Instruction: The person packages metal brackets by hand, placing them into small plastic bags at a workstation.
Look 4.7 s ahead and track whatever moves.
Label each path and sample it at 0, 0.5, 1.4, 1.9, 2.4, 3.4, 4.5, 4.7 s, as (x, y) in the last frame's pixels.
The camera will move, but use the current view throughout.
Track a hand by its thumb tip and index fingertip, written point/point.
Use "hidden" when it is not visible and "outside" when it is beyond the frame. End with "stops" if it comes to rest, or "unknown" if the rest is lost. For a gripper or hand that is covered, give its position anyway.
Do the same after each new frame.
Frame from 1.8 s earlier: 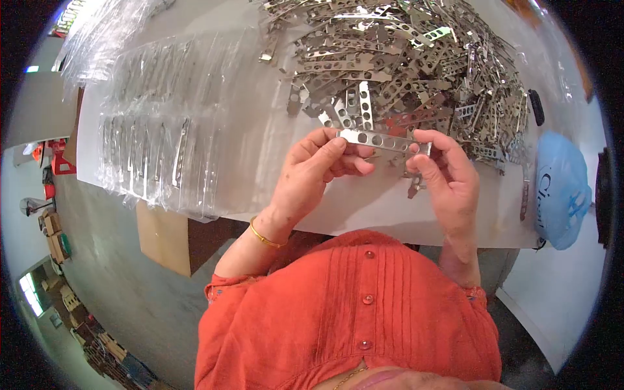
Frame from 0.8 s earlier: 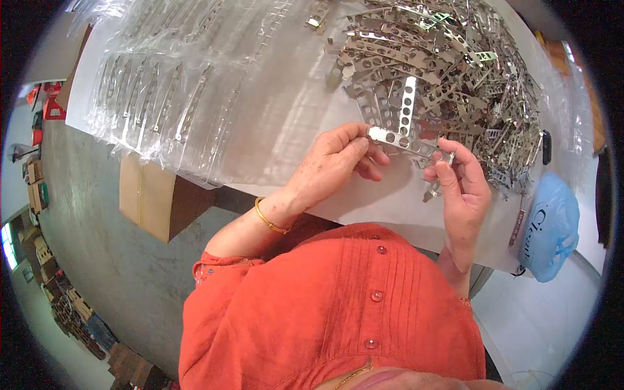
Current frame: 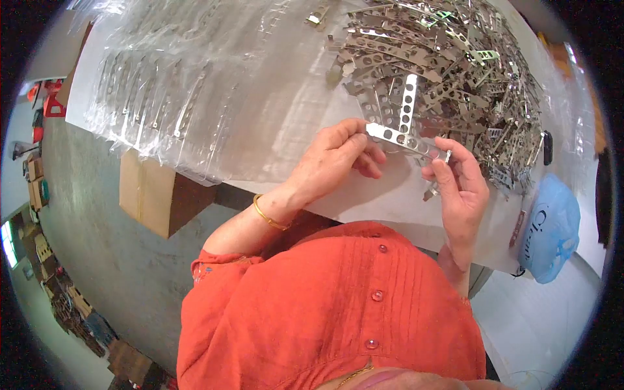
perforated metal bracket: (408, 141) (408, 142) (406, 144) (411, 160) (432, 165) (365, 156) (351, 146) (349, 142)
perforated metal bracket: hidden hidden hidden hidden hidden (444, 50) (435, 32) (461, 92)
left hand: (367, 136)/(378, 138) (368, 136)/(377, 139) (370, 137)/(379, 139) (379, 146)/(383, 164) (381, 139)/(397, 146) (375, 146)/(382, 156) (364, 141)/(372, 149) (365, 137)/(374, 144)
right hand: (440, 161)/(442, 140) (439, 163)/(442, 143) (437, 166)/(441, 144) (459, 172)/(447, 178) (448, 185)/(449, 184) (481, 84)/(485, 78) (477, 61)/(480, 61) (483, 102)/(480, 110)

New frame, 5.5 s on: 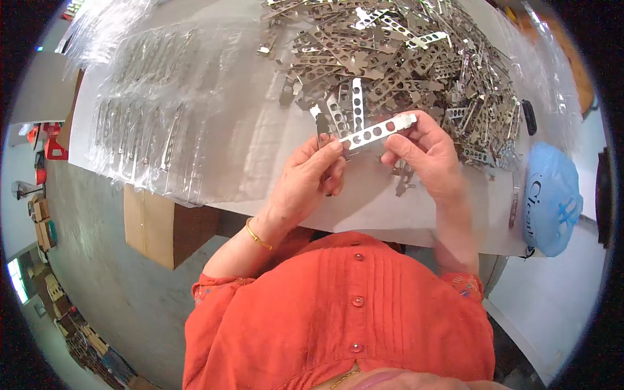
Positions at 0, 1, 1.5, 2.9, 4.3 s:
perforated metal bracket: (325, 151) (328, 153) (330, 154) (338, 160) (389, 76)
perforated metal bracket: (376, 132) (376, 132) (383, 138) (389, 134) (422, 86)
left hand: (337, 143)/(345, 148) (340, 148)/(352, 150) (347, 154)/(352, 158) (358, 157)/(360, 159) (386, 64)/(403, 64)
right hand: (394, 138)/(393, 128) (395, 128)/(389, 126) (398, 136)/(388, 114) (388, 142)/(377, 129) (422, 88)/(427, 90)

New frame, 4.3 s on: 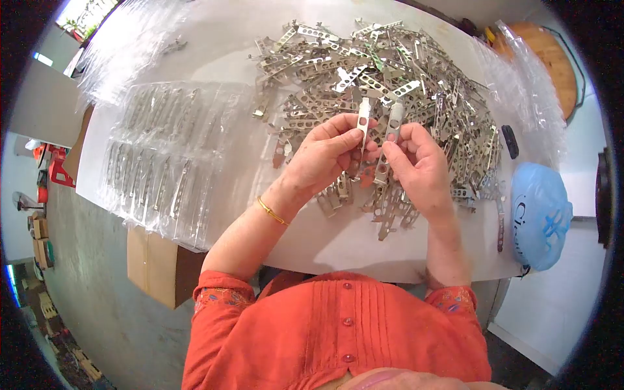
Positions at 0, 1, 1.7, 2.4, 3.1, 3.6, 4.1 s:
perforated metal bracket: (362, 138) (364, 148) (365, 157) stops
perforated metal bracket: (389, 144) (386, 156) (380, 162) (376, 164) stops
left hand: (358, 129)/(374, 125) (360, 140)/(374, 134) (365, 149)/(368, 141) (365, 145)/(368, 144) stops
right hand: (390, 146)/(394, 147) (385, 158)/(388, 159) (380, 165)/(384, 164) (376, 169)/(380, 168) stops

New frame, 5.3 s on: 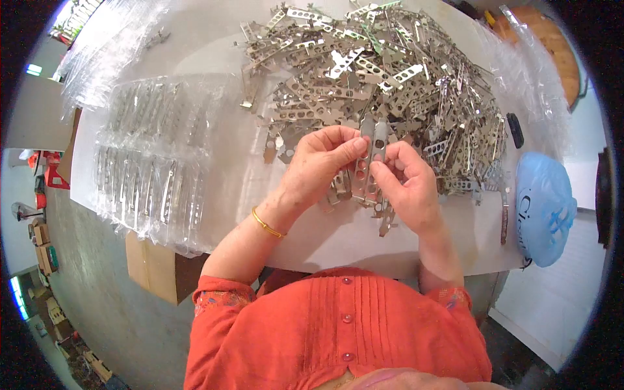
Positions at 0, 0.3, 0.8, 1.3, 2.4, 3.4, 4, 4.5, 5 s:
perforated metal bracket: (364, 156) (367, 164) (367, 151) (363, 153) (364, 161) (365, 160) (365, 160) (355, 153) (348, 150)
left hand: (362, 141)/(366, 142) (367, 150)/(373, 149) (366, 148)/(372, 142) (366, 149)/(372, 139) (362, 143)/(363, 145) (359, 142)/(364, 147) (360, 143)/(364, 146) (354, 134)/(354, 139) (355, 141)/(347, 131)
right hand: (377, 166)/(381, 166) (379, 164)/(381, 162) (382, 165)/(386, 158) (385, 164)/(387, 162) (380, 163)/(384, 165) (381, 164)/(385, 166) (380, 162)/(383, 167) (385, 160)/(387, 164) (386, 156)/(384, 157)

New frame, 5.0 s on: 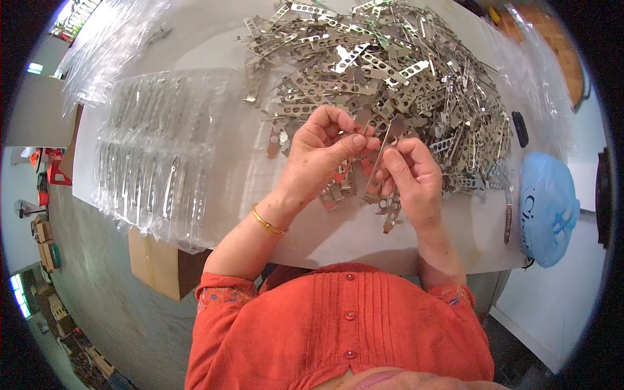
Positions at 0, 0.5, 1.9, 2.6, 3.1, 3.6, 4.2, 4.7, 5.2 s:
perforated metal bracket: (354, 146) (366, 160) (384, 149) (395, 149) (397, 146) (408, 175) (400, 173) (400, 177) (397, 180)
perforated metal bracket: (383, 159) (376, 163) (388, 149) (397, 151) (399, 147) (408, 177) (400, 175) (400, 179) (397, 181)
left hand: (361, 137)/(353, 126) (368, 140)/(373, 126) (381, 153)/(371, 135) (379, 161)/(381, 142) (376, 164)/(379, 154) (397, 189)/(397, 184) (381, 194)/(379, 189) (381, 199)/(375, 197) (376, 200)/(372, 200)
right hand: (392, 152)/(390, 154) (382, 157)/(380, 166) (398, 154)/(401, 145) (416, 152)/(418, 142) (408, 151)/(411, 129) (421, 184)/(427, 164) (577, 229)/(576, 224) (556, 192)/(572, 182) (573, 186)/(568, 179)

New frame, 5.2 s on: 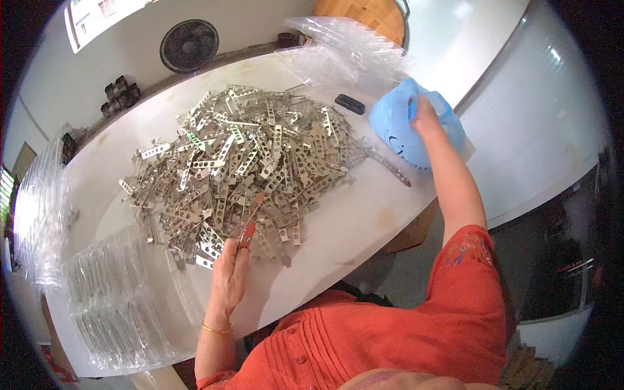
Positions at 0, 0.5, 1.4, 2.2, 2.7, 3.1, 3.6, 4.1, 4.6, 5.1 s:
small clear plastic bag: hidden hidden hidden hidden hidden (409, 121) (413, 122) (427, 125) (427, 119) (437, 61)
right hand: (416, 90)/(409, 92) (423, 95)/(412, 93) (395, 115)/(396, 110) (408, 124)/(408, 127) (409, 119)/(410, 117) (415, 121)/(414, 116) (426, 135)/(419, 122) (439, 139)/(430, 128) (437, 129)/(437, 124) (461, 68)/(463, 62)

